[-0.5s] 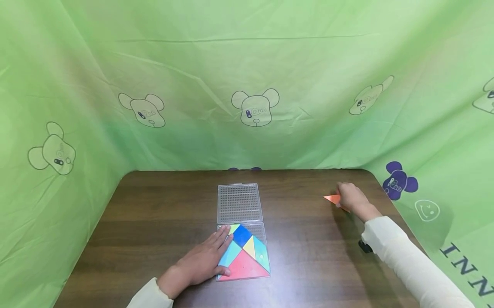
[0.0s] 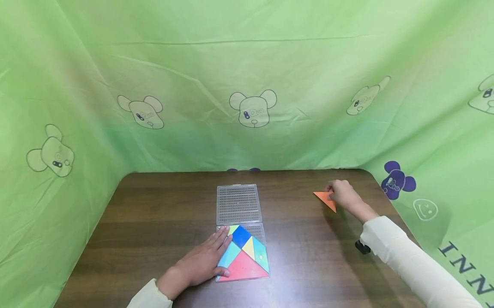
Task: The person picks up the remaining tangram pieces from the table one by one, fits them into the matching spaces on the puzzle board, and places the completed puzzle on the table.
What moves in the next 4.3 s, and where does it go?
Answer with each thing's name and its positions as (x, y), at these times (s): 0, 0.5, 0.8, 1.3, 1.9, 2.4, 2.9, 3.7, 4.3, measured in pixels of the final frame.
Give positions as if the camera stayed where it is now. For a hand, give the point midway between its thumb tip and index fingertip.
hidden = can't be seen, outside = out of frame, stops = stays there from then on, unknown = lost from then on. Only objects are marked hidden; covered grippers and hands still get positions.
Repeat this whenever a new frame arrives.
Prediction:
orange triangular tangram piece: (327, 199) (306, 198) (295, 201) (281, 204) (268, 215) (258, 225) (255, 229) (256, 230) hidden
right hand: (333, 196) (313, 195) (302, 198) (287, 203) (273, 213) (263, 223) (259, 228) (260, 229) unknown

